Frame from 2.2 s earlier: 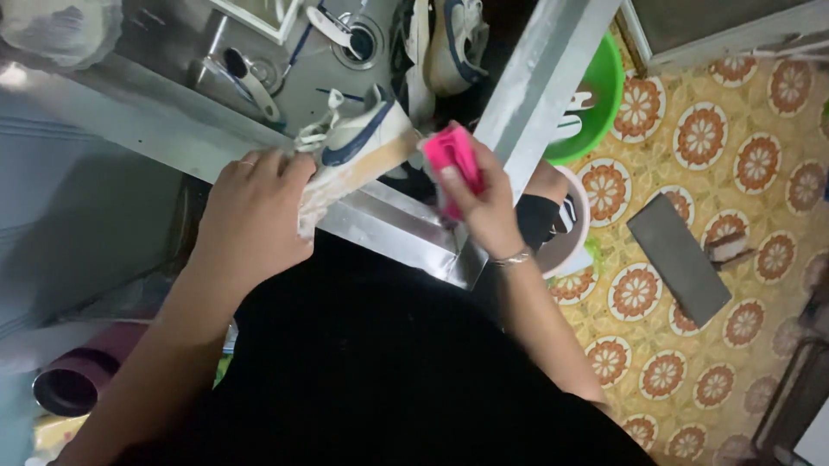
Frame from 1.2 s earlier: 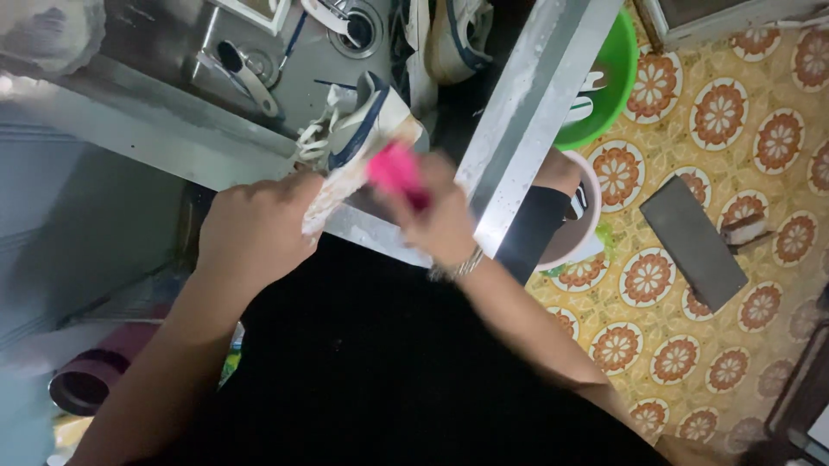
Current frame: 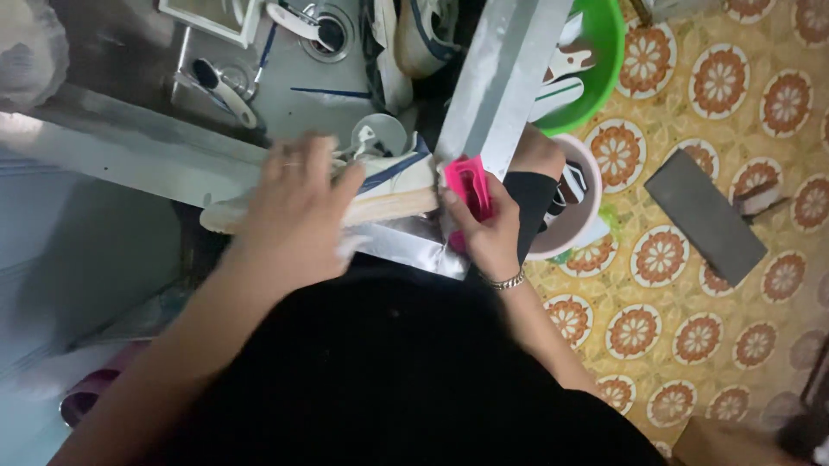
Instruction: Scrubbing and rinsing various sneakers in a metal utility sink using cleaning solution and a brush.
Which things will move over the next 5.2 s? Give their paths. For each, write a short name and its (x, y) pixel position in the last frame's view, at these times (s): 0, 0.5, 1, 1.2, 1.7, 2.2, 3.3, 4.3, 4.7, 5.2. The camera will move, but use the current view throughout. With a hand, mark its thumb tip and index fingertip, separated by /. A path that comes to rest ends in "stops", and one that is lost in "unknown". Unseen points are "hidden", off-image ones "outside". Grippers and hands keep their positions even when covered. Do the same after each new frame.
white sneaker with navy swoosh: (352, 192) (315, 182) (316, 178) (318, 178) (314, 172) (389, 161) (349, 124) (277, 139) (239, 112) (217, 84)
pink scrub brush: (468, 197) (433, 208) (454, 195) (448, 198) (416, 218) (479, 188) (407, 210) (441, 108) (333, 31) (333, 31)
left hand: (349, 238)/(372, 165) (402, 205)/(430, 110) (408, 216)/(415, 110) (411, 211)/(415, 108) (402, 204)/(413, 105) (402, 210)/(394, 129) (392, 188)/(383, 114) (316, 227)/(253, 128) (275, 233)/(261, 191) (251, 215)/(229, 192)
right hand: (446, 195)/(460, 169) (439, 217)/(460, 197) (444, 217)/(469, 189) (445, 216)/(470, 189) (435, 221)/(461, 199) (476, 197)/(504, 164) (410, 210)/(430, 182) (417, 87)/(413, 69) outside (231, 164)/(226, 144)

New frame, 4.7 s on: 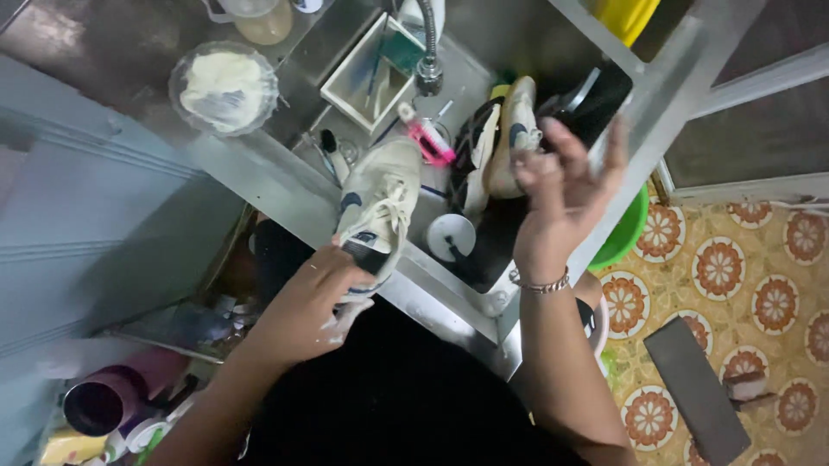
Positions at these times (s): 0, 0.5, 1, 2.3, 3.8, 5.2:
white sneaker with navy swoosh: (376, 214) (366, 186) (331, 186) (304, 159) (405, 265) (408, 259)
white-handled shoe brush: (334, 155) (334, 155) (334, 155) (429, 144) (505, 252) (460, 273)
left hand: (364, 316)/(367, 278) (351, 295)/(337, 268) (285, 237)/(289, 237) (223, 155)/(264, 148) (431, 306)/(444, 287) (436, 314)/(445, 290)
right hand: (504, 169)/(552, 128) (352, 249)/(358, 234) (310, 251)/(308, 236) (437, 166)/(441, 142) (487, 270)/(497, 256) (469, 276)/(479, 261)

